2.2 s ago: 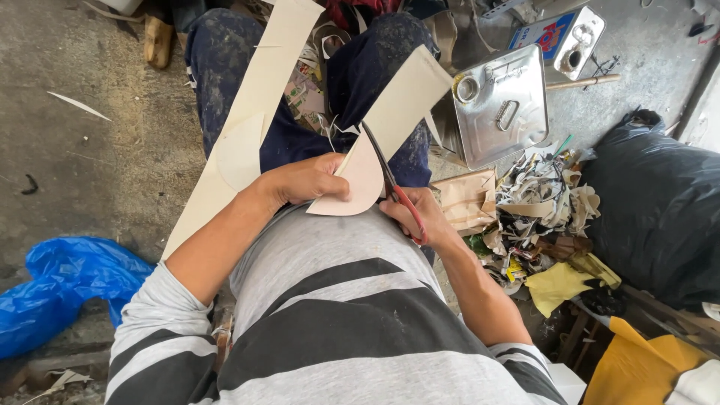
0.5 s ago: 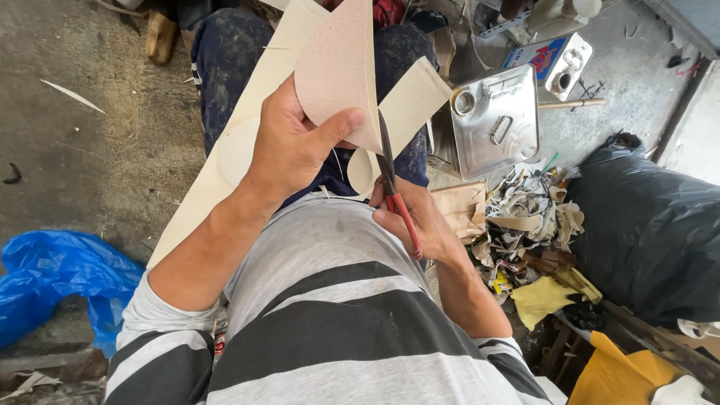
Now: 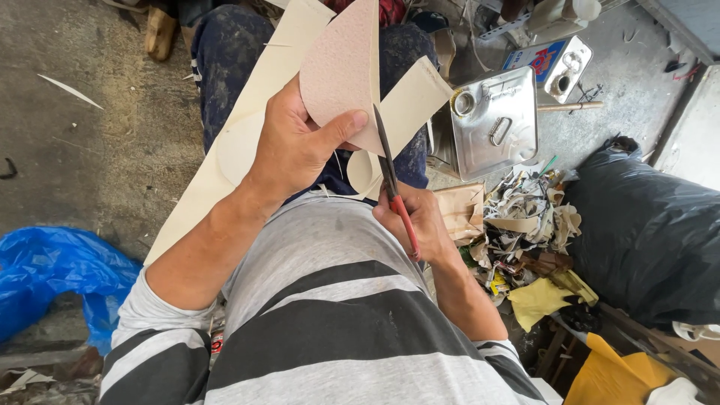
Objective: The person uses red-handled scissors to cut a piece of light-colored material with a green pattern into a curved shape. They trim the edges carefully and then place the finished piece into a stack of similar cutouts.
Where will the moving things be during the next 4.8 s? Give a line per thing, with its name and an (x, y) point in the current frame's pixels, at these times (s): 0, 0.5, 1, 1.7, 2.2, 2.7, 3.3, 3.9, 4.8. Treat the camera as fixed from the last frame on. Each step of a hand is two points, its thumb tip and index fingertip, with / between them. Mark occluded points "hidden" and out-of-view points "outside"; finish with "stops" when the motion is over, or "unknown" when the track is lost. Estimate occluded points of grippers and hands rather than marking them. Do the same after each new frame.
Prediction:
red-handled scissors: (393, 186) (397, 184) (399, 182) (408, 189) (414, 181) (418, 162) (439, 145) (460, 146) (520, 170)
pink curved template: (343, 70) (352, 85) (356, 95) (365, 111) (378, 129) (383, 141) (373, 138) (415, 138) (457, 163)
cream curved cutout: (376, 73) (380, 72) (377, 74) (383, 72) hidden hidden hidden (247, 158) (252, 159)
left hand: (363, 115)/(350, 72) (372, 121)/(356, 104) (364, 122)/(354, 105) (377, 134)/(367, 118) (388, 152)/(381, 132) (398, 165)/(389, 148) (379, 165)/(370, 153) (233, 163)/(205, 139) (417, 161)/(398, 117)
right hand: (374, 207)/(391, 221) (379, 204)/(386, 211) (375, 203)/(385, 211) (379, 198)/(390, 208) (382, 189)/(394, 203) (393, 182)/(395, 196) (379, 175)/(395, 146) (416, 161)/(426, 160) (480, 175)/(481, 169)

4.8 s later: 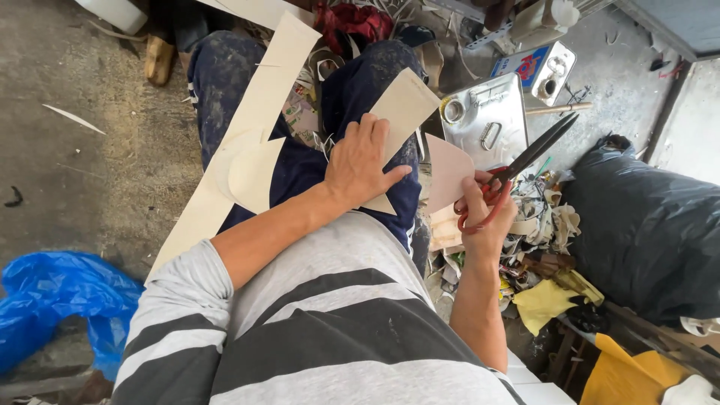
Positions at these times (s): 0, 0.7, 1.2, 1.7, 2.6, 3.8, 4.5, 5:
red-handled scissors: (506, 174) (424, 118) (413, 128) (441, 114) (423, 134) (367, 189) (378, 182) (381, 180)
pink curved template: (446, 171) (351, 134) (344, 142) (340, 140) (345, 151) (276, 91) (310, 117) (323, 124)
short cream material strip: (399, 115) (333, 85) (324, 88) (305, 84) (308, 99) (173, 65) (233, 78) (250, 69)
left hand: (407, 170)/(386, 130) (339, 158)/(341, 130) (334, 169)/(342, 132) (333, 153)/(330, 141) (352, 167)/(346, 156) (303, 105)/(294, 90) (337, 133)/(331, 111) (344, 146)/(340, 121)
right hand: (468, 181)/(469, 175) (380, 138)/(388, 126) (373, 143)/(381, 133) (401, 135)/(397, 127) (374, 161)/(382, 156) (346, 204)/(356, 215) (351, 198)/(354, 204) (358, 201)/(365, 214)

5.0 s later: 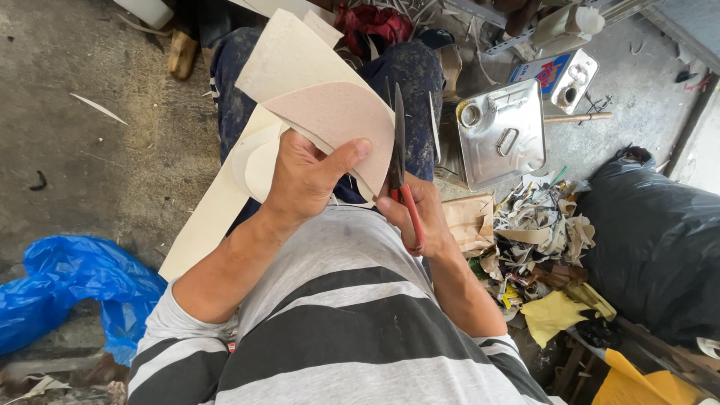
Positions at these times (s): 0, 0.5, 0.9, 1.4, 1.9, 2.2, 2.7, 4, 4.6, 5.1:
red-handled scissors: (399, 180) (404, 182) (405, 186) (406, 189) (409, 195) (408, 195) (409, 198) (409, 200) (407, 202) (439, 146)
pink curved template: (347, 121) (353, 132) (354, 135) (356, 143) (360, 152) (360, 156) (361, 163) (364, 194) (360, 197) (373, 112)
short cream material strip: (287, 62) (308, 65) (322, 64) (335, 65) (357, 75) (369, 83) (382, 97) (402, 135) (393, 137) (364, 177)
left hand: (366, 144)/(364, 119) (370, 157)/(371, 133) (367, 164)/(371, 138) (368, 171)/(371, 151) (372, 185)/(378, 163) (370, 189)/(378, 171) (363, 194)/(376, 179) (356, 212)/(357, 203) (356, 219)/(350, 206) (394, 129)/(393, 121)
right hand: (376, 200)/(382, 213) (389, 199)/(380, 207) (389, 206)/(382, 210) (391, 208)/(384, 216) (394, 211)/(388, 216) (398, 217)/(389, 220) (399, 217)/(395, 221) (393, 228)/(408, 231) (389, 226)/(408, 232) (391, 166)/(398, 164)

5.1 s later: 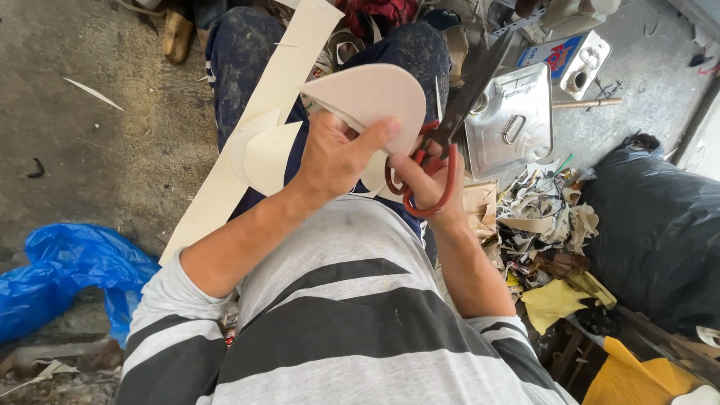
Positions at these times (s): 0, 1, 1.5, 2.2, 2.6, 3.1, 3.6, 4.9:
red-handled scissors: (446, 135) (396, 180) (404, 182) (404, 177) (408, 177) (407, 175) (412, 178) (447, 134)
pink curved template: (377, 99) (331, 58) (334, 58) (350, 72) (356, 83) (361, 90) (371, 110) (400, 126)
cream curved cutout: (354, 118) (366, 62) (371, 61) (384, 63) (391, 67) (394, 67) (402, 76) (361, 134)
left hand: (399, 117)/(398, 108) (354, 99)/(337, 52) (358, 102)/(343, 54) (370, 116)/(354, 69) (379, 119)/(360, 99) (376, 112)/(367, 102) (384, 131)/(372, 116) (361, 142)/(358, 151)
right hand: (395, 155)/(402, 153) (379, 205)/(387, 199) (389, 206)/(402, 212) (385, 199)/(397, 205) (389, 197)/(396, 196) (386, 190)/(393, 195) (389, 190)/(395, 192) (398, 158)/(413, 152)

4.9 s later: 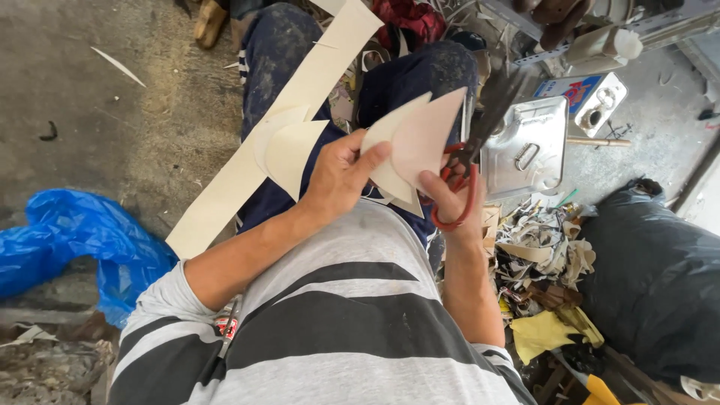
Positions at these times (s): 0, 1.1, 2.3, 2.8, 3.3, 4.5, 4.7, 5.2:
red-handled scissors: (470, 152) (474, 157) (585, 138) (512, 111) (471, 126) (489, 144) (543, 154) (465, 180)
pink curved template: (425, 137) (437, 140) (493, 123) (420, 112) (403, 117) (411, 128) (471, 124) (399, 182)
cream curved cutout: (385, 141) (295, 147) (394, 122) (381, 106) (384, 123) (395, 130) (458, 127) (393, 173)
thin cream trimming scraps: hidden (405, 200) (387, 175) (345, 104) (344, 119) (355, 148) (396, 134) (384, 104)
left hand: (386, 148)/(382, 156) (406, 184)/(409, 186) (400, 137)/(424, 121) (385, 119)/(397, 101) (387, 127)/(403, 129) (388, 142)/(407, 151) (378, 156)/(363, 117) (392, 200)/(413, 203)
right hand: (419, 168)/(433, 165) (434, 171)/(450, 174) (531, 139)/(530, 130) (457, 125)/(463, 118) (432, 130)/(443, 122) (430, 162)/(445, 157) (485, 159)/(503, 156) (421, 189)/(439, 169)

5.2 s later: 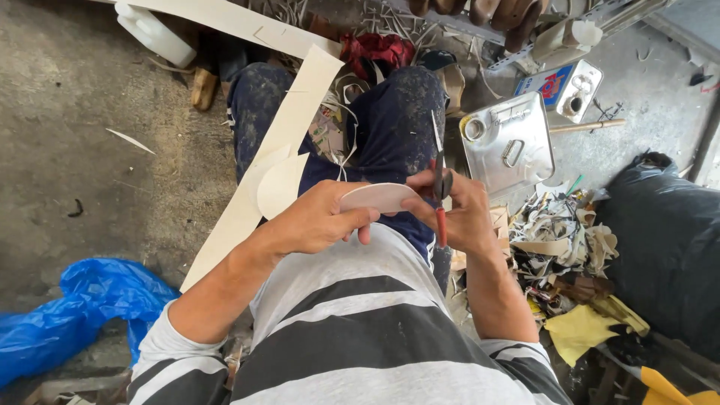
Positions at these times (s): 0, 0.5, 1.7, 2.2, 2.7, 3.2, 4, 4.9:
red-handled scissors: (439, 186) (491, 146) (392, 212) (397, 212) (399, 208) (404, 206) (418, 228) (403, 141)
pink curved template: (378, 198) (377, 174) (329, 105) (332, 108) (340, 117) (354, 131) (381, 160) (349, 127)
cream curved cutout: (378, 191) (377, 178) (359, 111) (360, 109) (368, 105) (379, 120) (403, 149) (342, 151)
left hand: (374, 215)/(393, 214) (368, 182)/(392, 187) (347, 138)/(333, 104) (349, 141)/(338, 107) (356, 148)/(345, 112) (371, 158)/(360, 143) (395, 184)/(386, 170) (330, 128)/(350, 123)
right hand: (401, 201)/(413, 180) (453, 161)/(445, 148) (379, 244)/(380, 236) (385, 238)/(402, 244) (380, 231)/(394, 239) (378, 224)/(387, 229) (391, 210)/(401, 218) (360, 168)/(372, 151)

